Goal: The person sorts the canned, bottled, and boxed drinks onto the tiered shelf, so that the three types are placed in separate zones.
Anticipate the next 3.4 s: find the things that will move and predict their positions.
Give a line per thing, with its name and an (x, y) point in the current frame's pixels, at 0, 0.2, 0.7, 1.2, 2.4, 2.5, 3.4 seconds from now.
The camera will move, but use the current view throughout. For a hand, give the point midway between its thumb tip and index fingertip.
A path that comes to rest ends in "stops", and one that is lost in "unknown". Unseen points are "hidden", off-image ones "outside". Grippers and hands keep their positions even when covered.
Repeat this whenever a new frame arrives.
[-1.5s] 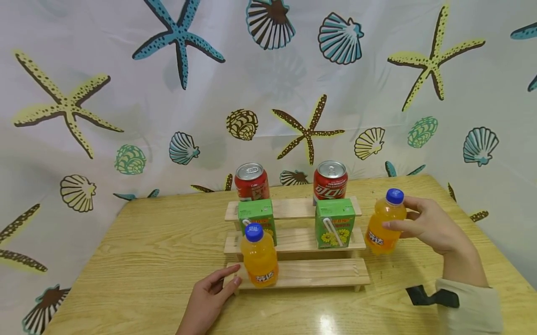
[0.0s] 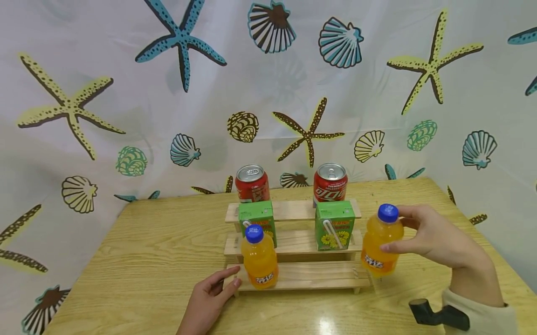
orange Fanta bottle with blue cap: (382, 243) (378, 246) (372, 248) (365, 248) (349, 250) (347, 250) (336, 254)
right hand: (352, 225) (348, 228) (341, 232) (334, 231) (321, 232) (320, 232) (313, 237)

